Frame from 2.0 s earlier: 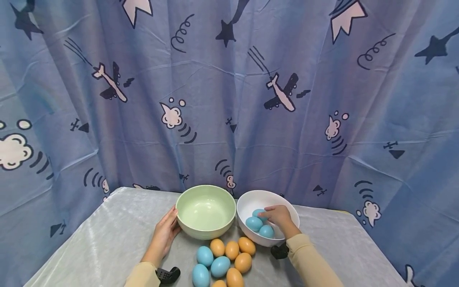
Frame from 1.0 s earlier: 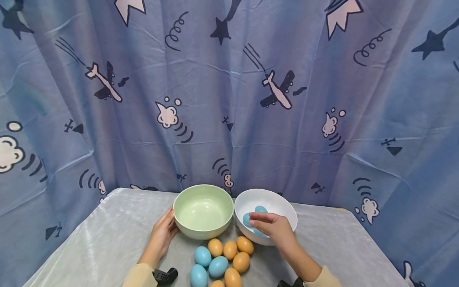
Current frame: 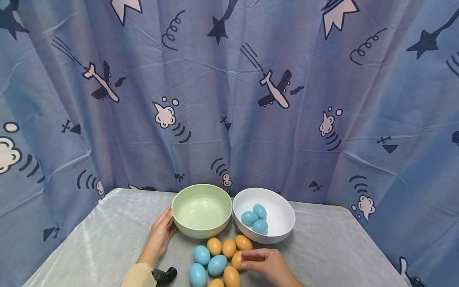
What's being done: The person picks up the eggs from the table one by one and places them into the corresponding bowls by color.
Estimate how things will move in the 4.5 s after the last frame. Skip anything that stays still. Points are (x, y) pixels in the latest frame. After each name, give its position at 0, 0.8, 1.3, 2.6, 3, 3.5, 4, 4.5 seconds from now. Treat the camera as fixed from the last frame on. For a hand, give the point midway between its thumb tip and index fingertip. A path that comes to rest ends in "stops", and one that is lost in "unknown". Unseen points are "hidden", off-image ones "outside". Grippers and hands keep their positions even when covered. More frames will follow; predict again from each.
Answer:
orange egg: (232, 277) (232, 277) (232, 276) (221, 223) (213, 209) (204, 205) (198, 209) (196, 215)
right hand: (249, 259) (246, 274) (243, 274) (231, 220) (221, 206) (211, 203) (205, 207) (204, 214)

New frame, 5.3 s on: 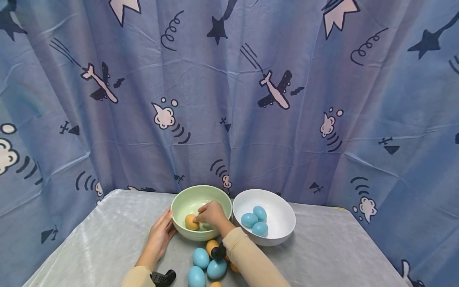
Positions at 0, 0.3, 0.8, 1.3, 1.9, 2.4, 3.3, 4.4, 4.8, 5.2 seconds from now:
orange egg: (192, 222) (194, 209) stops
orange egg: (235, 266) (235, 266) (235, 266) (235, 266) (235, 266) (235, 266) (237, 266) (228, 242) (219, 228) (209, 219)
right hand: (204, 217) (204, 209) (222, 220) (238, 237) (248, 252) (250, 255) (247, 264) (237, 239) (228, 225) (220, 216)

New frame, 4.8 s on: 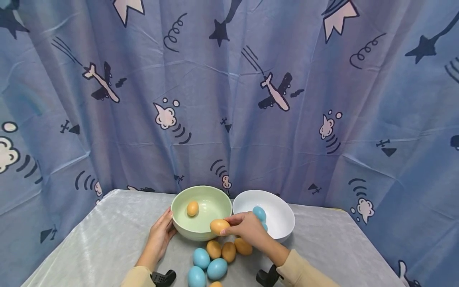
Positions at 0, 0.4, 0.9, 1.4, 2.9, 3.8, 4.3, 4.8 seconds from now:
orange egg: (220, 227) (211, 218) (203, 214) (199, 215) (203, 217) stops
right hand: (229, 225) (220, 216) (211, 214) (207, 216) (209, 214) (228, 262) (226, 272) (225, 276)

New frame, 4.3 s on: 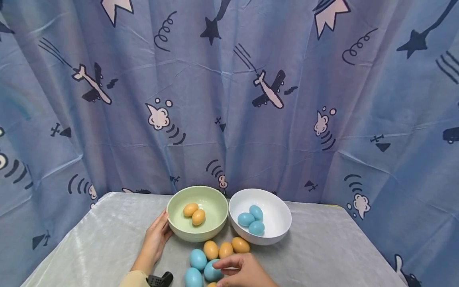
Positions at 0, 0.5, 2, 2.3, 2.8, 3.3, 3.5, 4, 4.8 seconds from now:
orange egg: (212, 285) (212, 285) (213, 286) (214, 286) (215, 286) (214, 286) (213, 285) (215, 279) (212, 252)
right hand: (222, 272) (222, 276) (218, 286) outside outside (219, 286) (220, 283) (225, 273) (221, 247)

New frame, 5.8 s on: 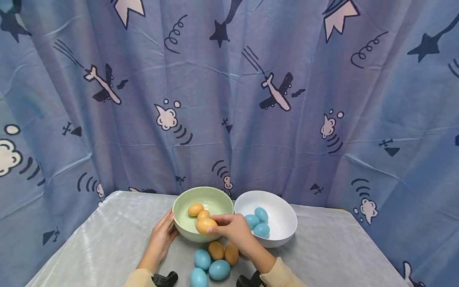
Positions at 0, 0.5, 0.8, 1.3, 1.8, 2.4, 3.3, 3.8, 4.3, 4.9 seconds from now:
orange egg: (207, 226) (202, 219) (201, 216) (195, 216) (194, 217) (194, 221) (195, 223) (194, 224) (200, 223) (200, 223)
right hand: (216, 222) (211, 216) (210, 213) (205, 213) (203, 215) (201, 219) (202, 221) (202, 221) (203, 216) (214, 223)

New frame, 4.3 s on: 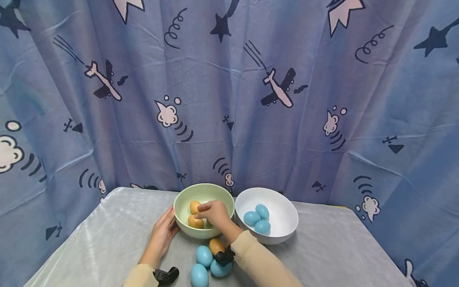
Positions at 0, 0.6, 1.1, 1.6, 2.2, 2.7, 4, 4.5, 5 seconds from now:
blue egg: (221, 267) (221, 267) (221, 267) (221, 267) (221, 267) (221, 268) (219, 269) (224, 257) (231, 242)
right hand: (204, 213) (215, 220) (227, 237) (229, 251) (228, 263) (226, 266) (226, 267) (231, 256) (238, 241)

